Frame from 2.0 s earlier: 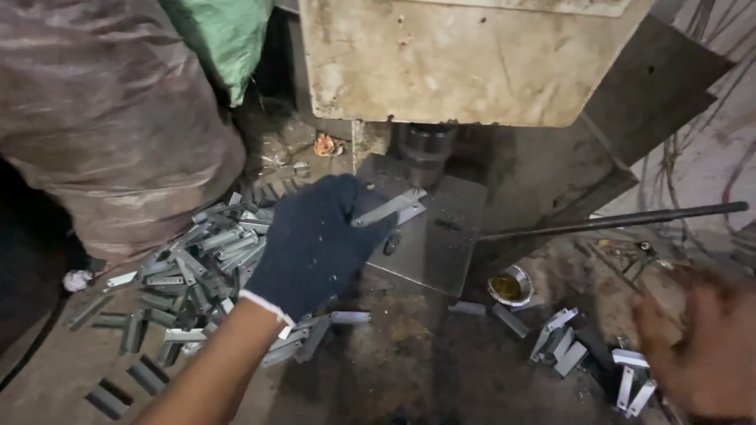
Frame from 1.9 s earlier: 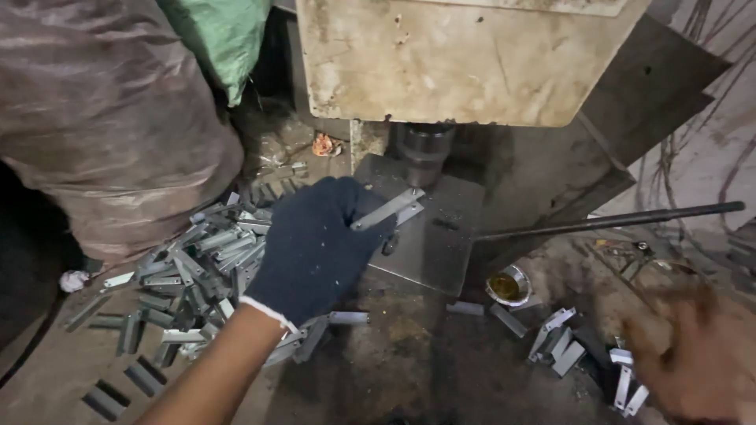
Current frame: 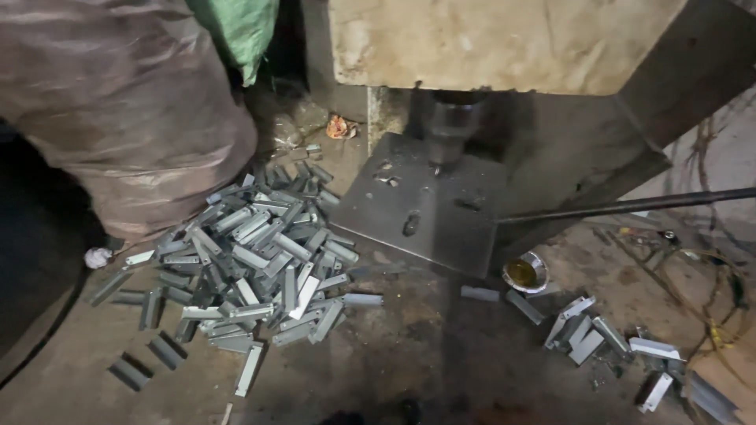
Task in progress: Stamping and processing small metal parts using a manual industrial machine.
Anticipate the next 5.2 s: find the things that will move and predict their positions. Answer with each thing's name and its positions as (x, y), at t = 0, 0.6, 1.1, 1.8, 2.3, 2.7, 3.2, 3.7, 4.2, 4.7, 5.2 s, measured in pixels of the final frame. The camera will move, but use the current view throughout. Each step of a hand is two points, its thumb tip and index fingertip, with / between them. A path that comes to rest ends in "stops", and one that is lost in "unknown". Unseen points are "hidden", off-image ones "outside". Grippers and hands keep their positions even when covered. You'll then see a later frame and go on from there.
long dark metal lever: (632, 207) (632, 207) (630, 208) (627, 210) (609, 252) (582, 262) (553, 276) (635, 218) (573, 263) (550, 274) (546, 274)
small galvanized angle bracket: hidden (319, 271) (420, 194) (424, 201) (415, 180) (421, 177) (416, 174) (422, 193) (413, 187) (420, 170) (417, 170)

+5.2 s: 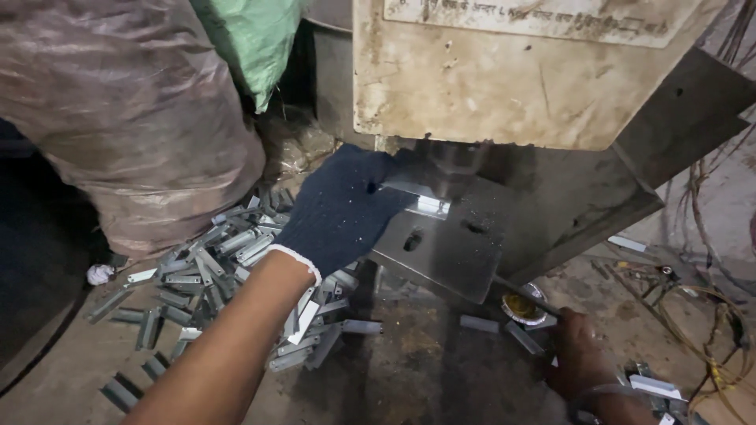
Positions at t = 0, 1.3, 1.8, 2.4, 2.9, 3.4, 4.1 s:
long dark metal lever: (539, 301) (627, 245) (623, 246) (613, 248) (591, 281) (558, 295) (583, 285)
small galvanized angle bracket: (418, 198) (422, 224) (427, 225) (420, 226) (417, 206) stops
left hand: (406, 196)/(389, 183) (420, 242)/(417, 215) (418, 248)/(405, 230) (402, 244)/(397, 229) (393, 199)/(386, 186) (401, 199)/(389, 182) (394, 200)/(386, 188)
right hand: (543, 359)/(559, 313) (628, 333)/(647, 305) (668, 298)/(708, 254) (662, 301)/(702, 231) (589, 347)/(651, 280) (550, 371)/(604, 300) (625, 347)/(656, 300)

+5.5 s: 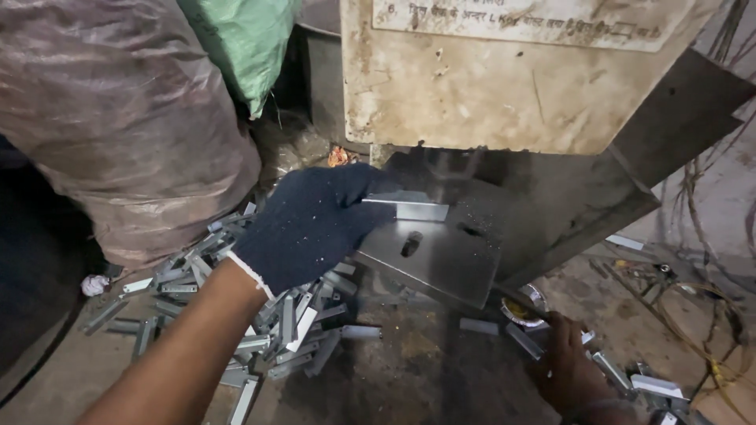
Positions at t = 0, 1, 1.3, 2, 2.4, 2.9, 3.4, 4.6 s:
long dark metal lever: (529, 307) (591, 280) (618, 245) (620, 244) (617, 243) (588, 279) (559, 290) (581, 283)
small galvanized angle bracket: (409, 207) (407, 211) (403, 214) (320, 200) (412, 222) (411, 210) stops
left hand: (388, 209)/(386, 187) (390, 213)/(380, 197) (389, 218)/(386, 198) (340, 194)/(330, 130) (428, 235)/(414, 172) (406, 228)/(418, 176) (416, 217)/(406, 190) (409, 212)/(411, 178)
right hand: (532, 360)/(548, 313) (626, 335)/(649, 280) (667, 296)/(714, 230) (644, 301)/(695, 235) (654, 297)/(699, 230) (608, 329)/(650, 272) (553, 343)/(588, 295) (619, 334)/(649, 298)

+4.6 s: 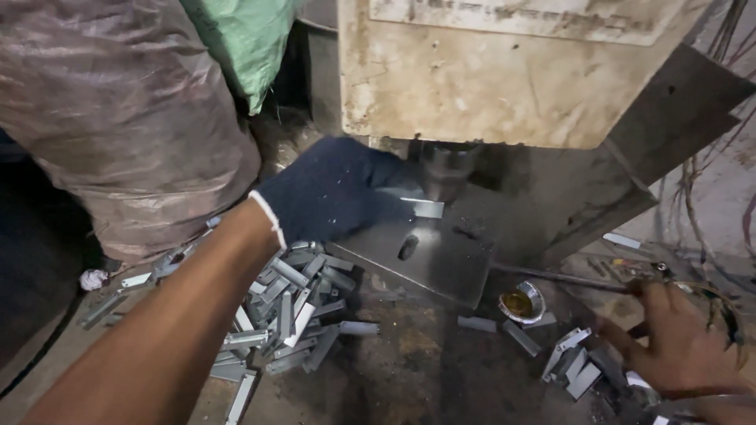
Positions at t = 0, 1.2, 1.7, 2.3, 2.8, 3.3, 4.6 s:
long dark metal lever: (581, 281) (614, 245) (616, 246) (579, 279) (551, 289) (531, 300) (618, 244)
small galvanized angle bracket: (410, 203) (409, 241) (411, 235) (411, 212) (413, 208) (415, 205) (318, 210)
left hand: (410, 208)/(412, 175) (416, 245)/(415, 224) (408, 242)/(403, 237) (397, 208)/(392, 192) (401, 205)/(394, 193) (412, 206)/(397, 174) (313, 234)/(332, 236)
right hand: (619, 331)/(650, 296) (642, 292)/(676, 237) (637, 282)/(672, 224) (581, 329)/(628, 269) (551, 341)/(586, 293) (529, 356)/(554, 309) outside/(630, 407)

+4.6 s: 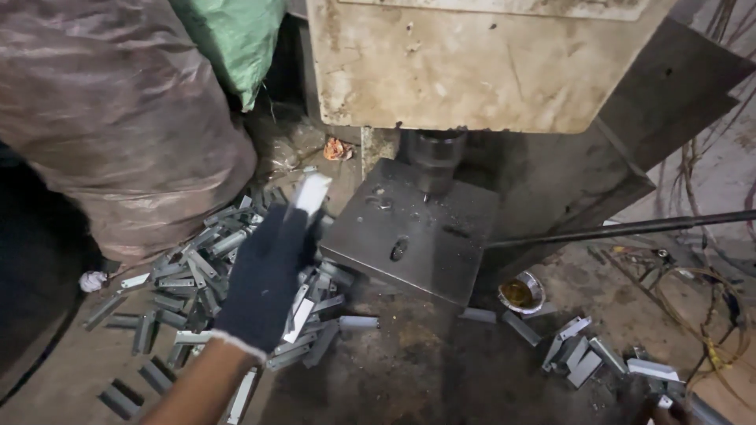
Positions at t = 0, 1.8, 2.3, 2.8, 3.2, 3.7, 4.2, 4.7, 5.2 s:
long dark metal lever: (620, 230) (620, 230) (620, 230) (592, 256) (602, 237) (585, 265) (556, 279) (534, 284) (606, 247)
small galvanized angle bracket: hidden (484, 371) (393, 218) (409, 207) (403, 211) (407, 199) (406, 195) (406, 189) (401, 197)
right hand: (619, 413)/(628, 392) (550, 403)/(543, 377) (697, 281)/(683, 278) (631, 250)/(636, 257) (652, 236)/(659, 242) (570, 300)/(629, 258) (542, 328)/(583, 295) (519, 329)/(553, 303) (612, 282)/(642, 247)

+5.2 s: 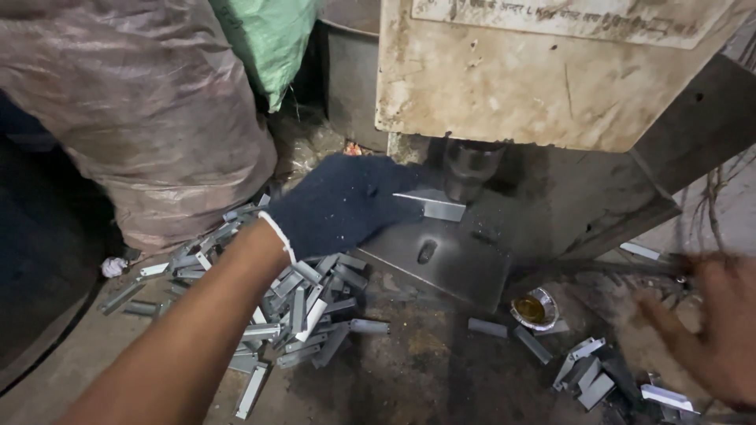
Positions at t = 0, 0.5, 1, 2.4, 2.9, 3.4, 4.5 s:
long dark metal lever: (626, 268) (628, 263) (631, 252) (602, 287) (601, 282) (575, 294) (631, 253)
small galvanized angle bracket: (430, 205) (436, 221) (433, 248) (441, 223) (432, 207) (435, 203) (422, 214)
left hand: (417, 212)/(421, 181) (431, 239)/(422, 220) (425, 223)/(417, 213) (437, 232)/(426, 220) (413, 202)/(409, 179) (415, 196)/(413, 179) (416, 221)/(407, 203)
right hand: (632, 304)/(664, 271) (647, 308)/(686, 247) (655, 292)/(694, 232) (610, 330)/(644, 276) (587, 331)/(636, 283) (562, 347)/(606, 296) (645, 291)/(688, 244)

